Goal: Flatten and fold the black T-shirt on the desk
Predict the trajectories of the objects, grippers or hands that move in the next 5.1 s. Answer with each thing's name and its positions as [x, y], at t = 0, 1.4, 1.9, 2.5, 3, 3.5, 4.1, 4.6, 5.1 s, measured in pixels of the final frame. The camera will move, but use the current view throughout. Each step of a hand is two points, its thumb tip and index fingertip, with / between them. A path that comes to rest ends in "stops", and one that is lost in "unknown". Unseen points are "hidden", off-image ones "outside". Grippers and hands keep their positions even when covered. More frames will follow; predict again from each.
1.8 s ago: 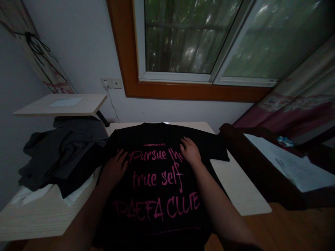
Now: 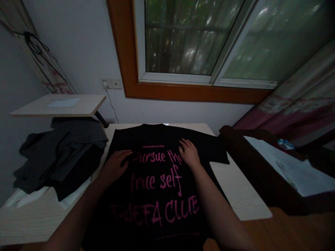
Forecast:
left hand: [126, 162]/[133, 153] [120, 165]/[126, 155] [107, 169]/[116, 158] [114, 164]/[118, 156] [125, 144]/[125, 136] [127, 138]/[128, 131] [135, 143]/[133, 135] stops
right hand: [180, 147]/[179, 141] [138, 143]/[138, 137] [142, 146]/[141, 139] [136, 160]/[134, 155] [131, 171]/[127, 168] [132, 172]/[127, 172] [156, 148]/[152, 146] [177, 138]/[179, 132] unknown

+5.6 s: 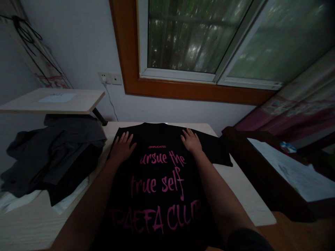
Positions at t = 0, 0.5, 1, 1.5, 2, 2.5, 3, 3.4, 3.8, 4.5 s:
black T-shirt with pink lettering: [157, 195] [156, 195] [157, 195] [157, 196] [156, 195] [155, 196] [156, 197] [156, 197] [156, 196] [147, 197]
left hand: [136, 144]/[133, 135] [134, 145]/[133, 137] [136, 147]/[133, 137] [136, 146]/[134, 137] [135, 147]/[133, 138] [133, 152]/[135, 144] [135, 164]/[138, 153] [124, 156]/[128, 152] [113, 151]/[112, 142] [106, 154]/[109, 146]
right hand: [182, 136]/[183, 131] [184, 137]/[184, 132] [184, 137]/[184, 132] [184, 138]/[184, 133] [184, 144]/[182, 138] [183, 148]/[181, 142] [183, 149]/[181, 142] [183, 148]/[181, 142] [183, 149]/[181, 142] [173, 155]/[173, 146]

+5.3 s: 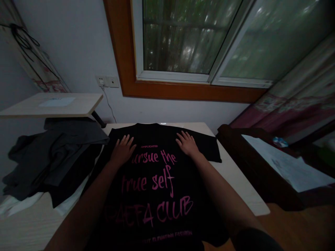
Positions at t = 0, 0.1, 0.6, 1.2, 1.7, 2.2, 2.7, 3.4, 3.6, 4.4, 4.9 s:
right hand: [177, 140]/[177, 134] [177, 138]/[179, 132] [179, 134]/[180, 129] [198, 146]/[196, 145] [210, 151]/[215, 146] [210, 151]/[217, 145] [201, 140]/[197, 131] [176, 160]/[173, 152] [171, 162]/[171, 157] [171, 135]/[173, 130] [170, 141]/[171, 135]

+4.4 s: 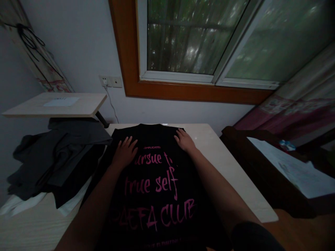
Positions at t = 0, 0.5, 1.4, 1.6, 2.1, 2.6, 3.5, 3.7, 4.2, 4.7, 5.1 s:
black T-shirt with pink lettering: [151, 196] [151, 196] [150, 196] [151, 196] [151, 196] [151, 196] [151, 195] [151, 196] [152, 185] [153, 173] [153, 172]
right hand: [175, 136]/[177, 131] [174, 143]/[175, 136] [177, 158]/[176, 148] [177, 158]/[176, 148] unknown

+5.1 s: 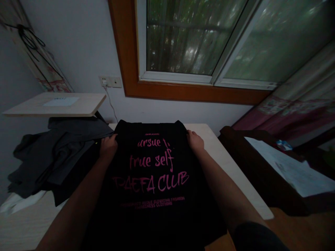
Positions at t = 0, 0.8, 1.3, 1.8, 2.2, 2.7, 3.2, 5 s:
black T-shirt with pink lettering: [151, 171] [151, 170] [151, 171] [151, 171] [151, 170] [151, 169] [151, 169] [151, 161]
left hand: [115, 141]/[117, 135] [121, 154]/[124, 147] [123, 160]/[128, 152] [117, 156]/[119, 148] [115, 156]/[115, 147] [116, 152]/[114, 145] [114, 152]/[117, 148] [116, 142]/[118, 136]
right hand: [187, 135]/[187, 132] [192, 144]/[192, 139] [193, 145]/[192, 140] [193, 145]/[191, 139] [192, 149]/[191, 143] [191, 148]/[190, 142] [191, 149]/[190, 142] [189, 139]/[188, 134]

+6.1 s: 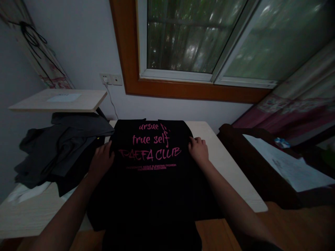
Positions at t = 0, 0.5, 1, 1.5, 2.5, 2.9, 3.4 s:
left hand: [114, 152]/[112, 141] [102, 180]/[102, 160] [87, 202]/[98, 180] [99, 177]/[105, 165] [126, 155]/[127, 148] [136, 147]/[136, 138] [139, 147]/[136, 139]
right hand: [190, 143]/[191, 137] [197, 163]/[193, 155] [211, 179]/[208, 179] [211, 177]/[212, 178] [221, 198]/[216, 188] [168, 146]/[167, 137] [159, 144]/[161, 137]

